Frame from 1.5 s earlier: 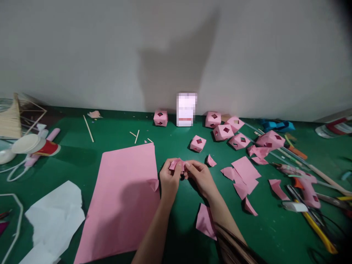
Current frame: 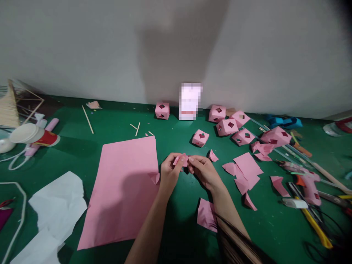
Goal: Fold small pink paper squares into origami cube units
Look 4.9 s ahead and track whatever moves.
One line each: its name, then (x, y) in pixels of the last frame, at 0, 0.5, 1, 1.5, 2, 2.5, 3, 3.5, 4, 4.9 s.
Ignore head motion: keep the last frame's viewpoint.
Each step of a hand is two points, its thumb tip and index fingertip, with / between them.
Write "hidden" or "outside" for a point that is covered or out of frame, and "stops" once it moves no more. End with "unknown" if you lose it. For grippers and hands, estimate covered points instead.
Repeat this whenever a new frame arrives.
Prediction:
left hand: (184, 157)/(184, 158) (182, 156)/(184, 157) (184, 158)/(185, 160) (184, 158)/(183, 159) (185, 159)/(183, 159) (182, 159)/(182, 157) (181, 158)/(184, 156) (181, 158)/(181, 157) (186, 159)/(186, 156) (183, 160)/(179, 170)
right hand: (189, 158)/(187, 164) (190, 156)/(188, 164) (188, 160)/(186, 163) (188, 160)/(185, 163) (185, 160)/(185, 162) (185, 159)/(183, 160) (184, 157)/(186, 164) (185, 159)/(185, 163) (189, 158)/(192, 165) (190, 160)/(195, 169)

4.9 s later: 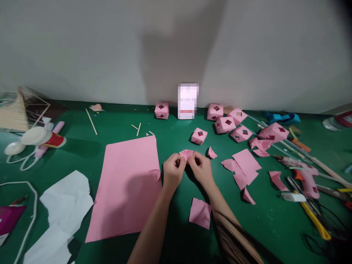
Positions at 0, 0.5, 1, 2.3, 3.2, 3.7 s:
folded pink paper unit: (186, 155) (195, 149) (204, 158) (177, 163) (183, 159) (181, 160)
left hand: (183, 157)/(179, 167) (193, 158)/(194, 158) (154, 172)/(162, 167) (175, 159)/(180, 159) (183, 162)/(182, 156) (181, 162)/(182, 157)
right hand: (189, 157)/(194, 165) (199, 150)/(198, 159) (204, 161)/(207, 170) (184, 163)/(183, 163) (186, 160)/(187, 160) (186, 162)/(185, 158)

